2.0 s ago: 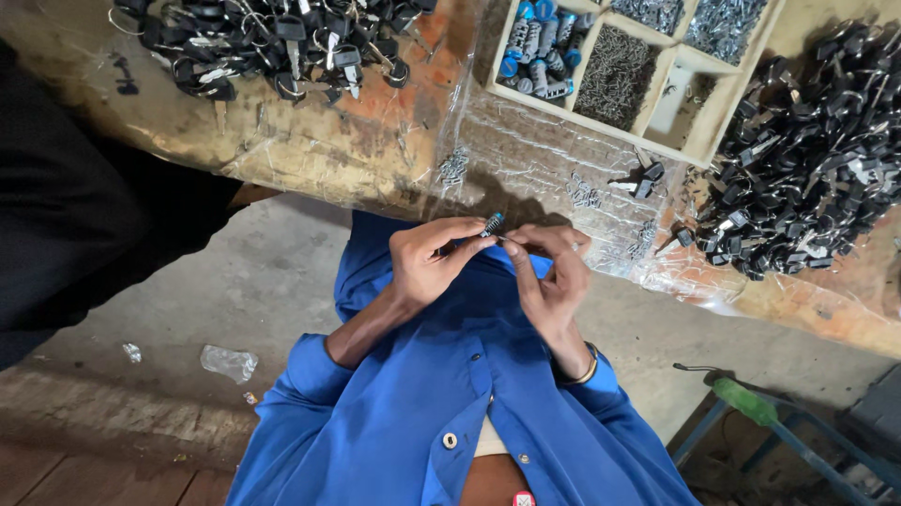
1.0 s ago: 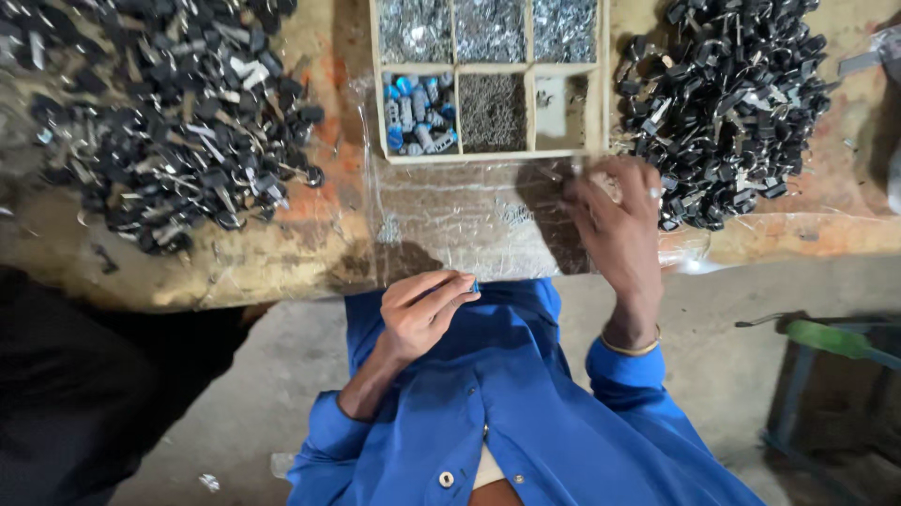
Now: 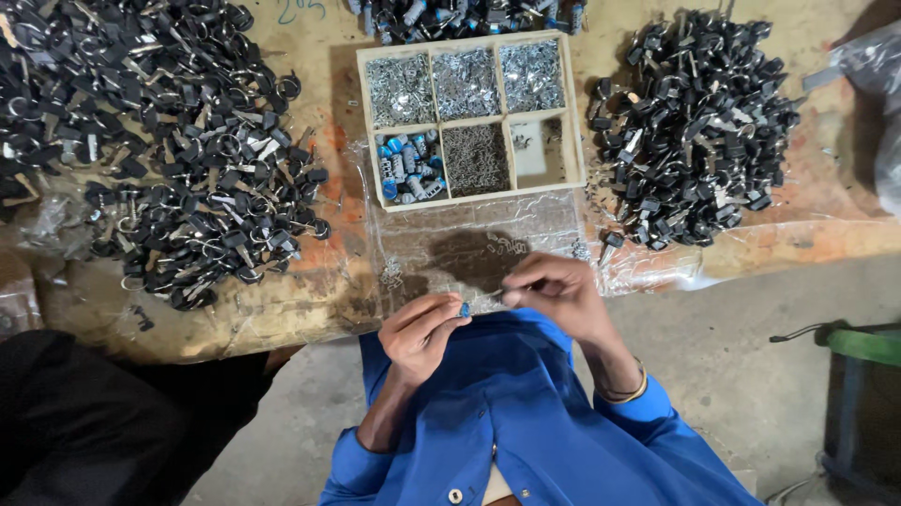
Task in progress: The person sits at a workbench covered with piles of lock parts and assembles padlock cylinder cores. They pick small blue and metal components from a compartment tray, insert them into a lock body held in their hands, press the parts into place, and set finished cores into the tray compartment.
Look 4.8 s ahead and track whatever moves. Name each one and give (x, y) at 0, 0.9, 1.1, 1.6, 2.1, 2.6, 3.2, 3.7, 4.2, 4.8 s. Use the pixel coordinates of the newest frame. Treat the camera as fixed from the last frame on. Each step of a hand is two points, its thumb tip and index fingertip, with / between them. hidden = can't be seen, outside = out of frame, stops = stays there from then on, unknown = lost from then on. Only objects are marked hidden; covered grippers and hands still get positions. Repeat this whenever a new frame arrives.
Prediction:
black-headed keys on a ring: (512, 291) (478, 308) (478, 309) (487, 302) (480, 302) (481, 309) hidden hidden hidden hidden
black-headed keys on a ring: (611, 242) (611, 242) (611, 242) (611, 242) (611, 242) (611, 242) (611, 242) (611, 242) (645, 232) hidden
left hand: (462, 313)/(455, 303) (453, 313)/(447, 303) (451, 312)/(445, 301) (460, 311)/(454, 299) (461, 312)/(453, 299) (464, 316)/(456, 302) (480, 313)/(463, 302) (458, 315)/(448, 302) (430, 206)/(420, 186) (432, 181)/(418, 169)
right hand: (505, 302)/(502, 287) (486, 310)/(482, 300) (484, 314)/(481, 302) (491, 305)/(489, 296) (493, 306)/(486, 294) (479, 313)/(472, 298) unknown

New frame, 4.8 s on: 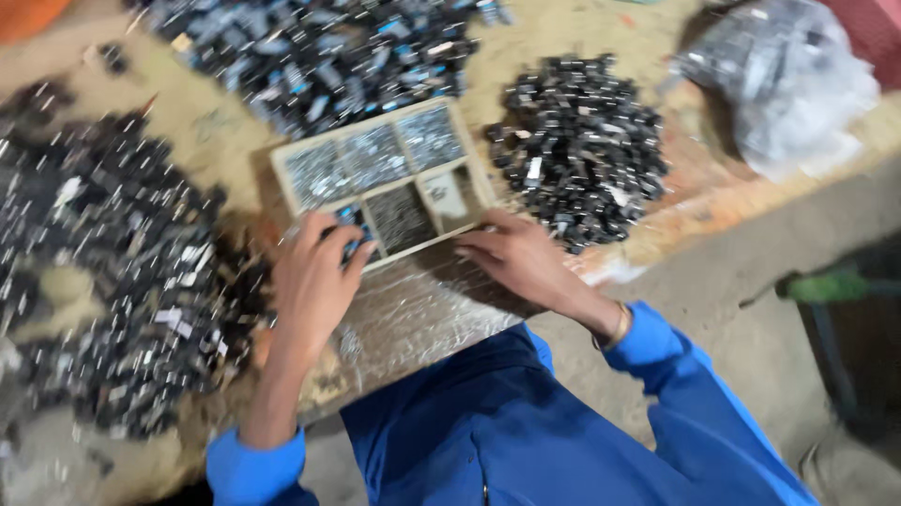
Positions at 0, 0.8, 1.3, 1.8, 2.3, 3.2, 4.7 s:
blue-capped metal lock core: hidden (398, 234) (404, 232) (410, 236) (413, 234) (415, 228) (425, 234)
left hand: (374, 246)/(358, 239) (394, 245)/(388, 230) (405, 245)/(394, 229) (413, 244)/(402, 231) (417, 241)/(407, 230) stops
right hand: (464, 254)/(461, 240) (418, 230)/(416, 219) (417, 218)/(414, 216) (424, 223)/(413, 221) (426, 226)/(416, 221) (434, 210)/(429, 197) (437, 225)/(430, 218)

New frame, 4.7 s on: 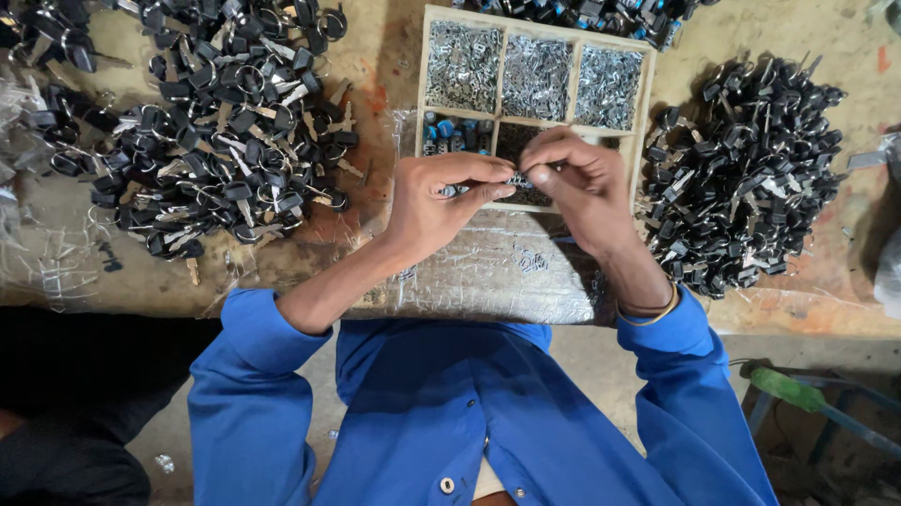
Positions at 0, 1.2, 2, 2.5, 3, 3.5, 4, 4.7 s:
blue-capped metal lock core: (517, 180) (511, 176) (517, 171) (515, 174) (516, 174) (516, 171) (510, 164) (459, 306)
blue-capped metal lock core: (450, 190) (451, 191) (451, 191) (450, 193) (456, 192) (454, 188) (443, 186) (430, 270)
left hand: (506, 189)/(504, 172) (501, 187)/(499, 172) (501, 183)/(499, 167) (501, 186)/(497, 172) (501, 186)/(502, 172) (502, 181)/(500, 166) (499, 174)/(493, 158) (452, 316)/(446, 299)
right hand: (532, 176)/(531, 166) (523, 178)/(513, 159) (542, 153)/(550, 147) (534, 171)/(529, 157) (535, 189)/(526, 163) (568, 175)/(573, 161) (567, 265)/(573, 243) (505, 330)/(506, 306)

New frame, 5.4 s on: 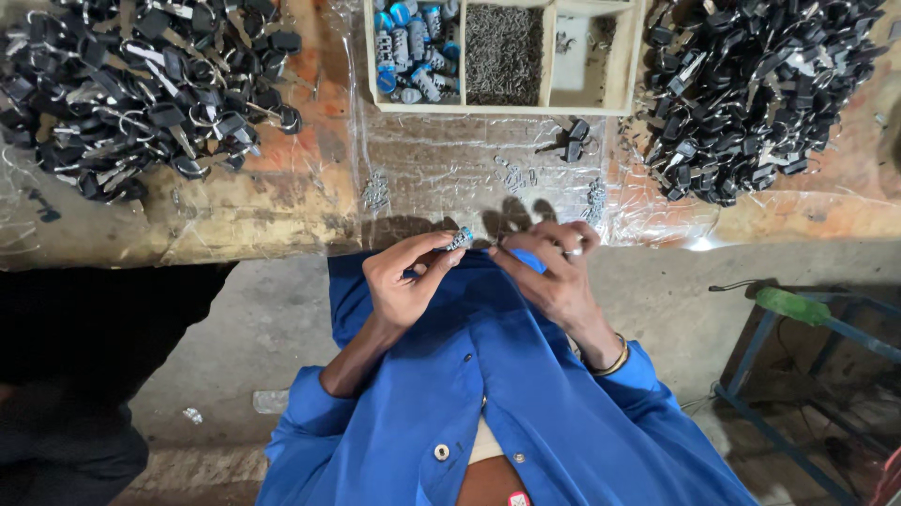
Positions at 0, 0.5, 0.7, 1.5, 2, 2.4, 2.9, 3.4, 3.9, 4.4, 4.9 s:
right hand: (498, 262)/(491, 251) (480, 248)/(485, 227) (477, 249)/(485, 235) (499, 257)/(503, 249) (480, 242)/(492, 224) (493, 245)/(496, 221) (505, 252)/(503, 242) (504, 257)/(498, 246) (481, 249)/(480, 225) (479, 256)/(490, 235) (482, 249)/(496, 231)

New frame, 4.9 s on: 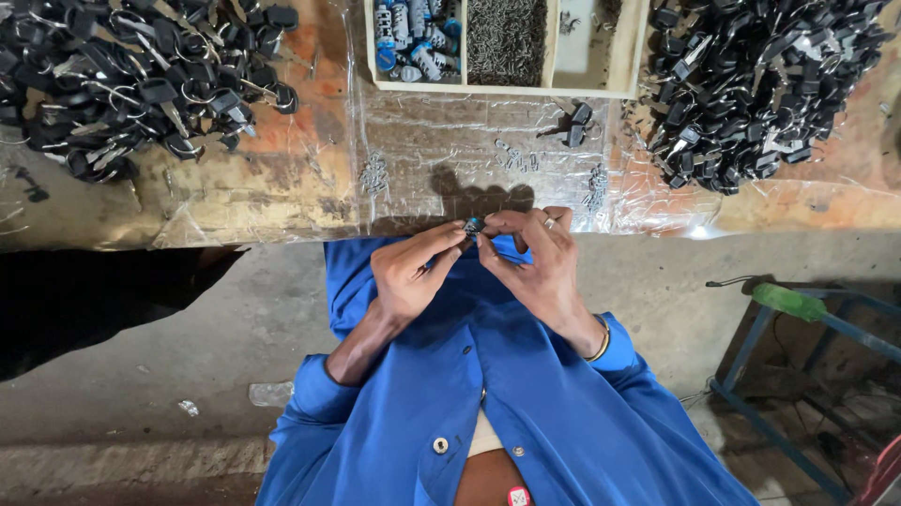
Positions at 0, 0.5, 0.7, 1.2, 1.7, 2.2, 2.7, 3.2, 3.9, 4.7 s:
blue-capped metal lock core: (473, 225) (460, 233) (456, 235) (450, 235) (452, 231) (461, 228) (476, 228) (465, 229) (473, 224) (420, 224)
left hand: (457, 248)/(457, 230) (455, 246)/(446, 233) (451, 248)/(441, 236) (446, 247)/(436, 233) (447, 247)/(437, 231) (459, 243)/(449, 227) (465, 248)/(461, 235) (459, 242)/(451, 228) (460, 243)/(458, 225) (416, 239)/(406, 227)
right hand: (481, 239)/(495, 220) (567, 219)/(582, 205) (577, 233)/(599, 220) (548, 245)/(580, 219) (554, 244)/(563, 241) (495, 239)/(504, 230) (481, 248)/(502, 233) (541, 239)/(552, 228) (479, 238)/(490, 223) (439, 243)/(430, 226)

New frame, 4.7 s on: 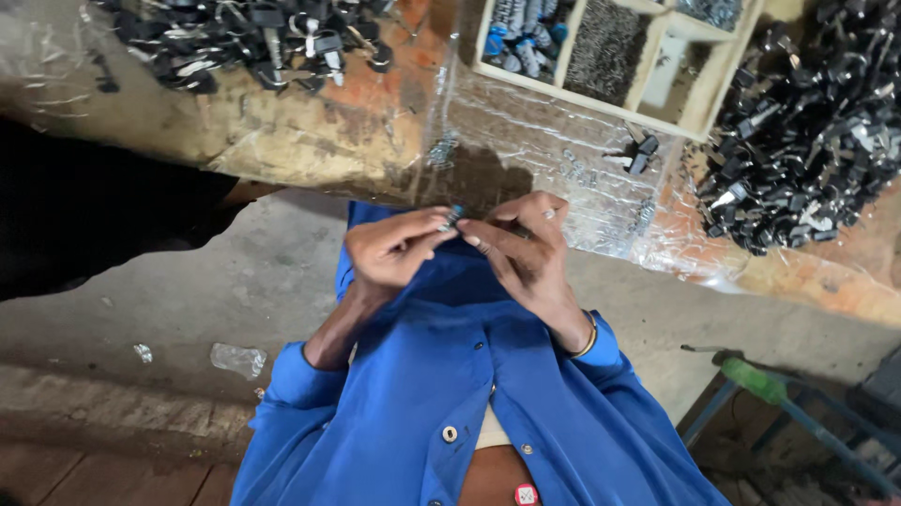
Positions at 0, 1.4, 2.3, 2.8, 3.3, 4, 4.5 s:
blue-capped metal lock core: (452, 216) (473, 206) (496, 198) (507, 194) (495, 201) hidden hidden
black-headed keys on a ring: (638, 153) (638, 153) (638, 153) (641, 190) (547, 211) hidden hidden
left hand: (442, 230)/(436, 216) (464, 222)/(459, 204) (494, 220)/(501, 207) (501, 199)/(508, 185) (486, 204)/(491, 190) (493, 217)/(485, 194) (473, 211)/(475, 192)
right hand: (467, 239)/(464, 220) (485, 218)/(493, 208) (505, 218)/(517, 200) (609, 186)/(620, 173) (523, 204)/(527, 187) outside (682, 132)/(701, 108)

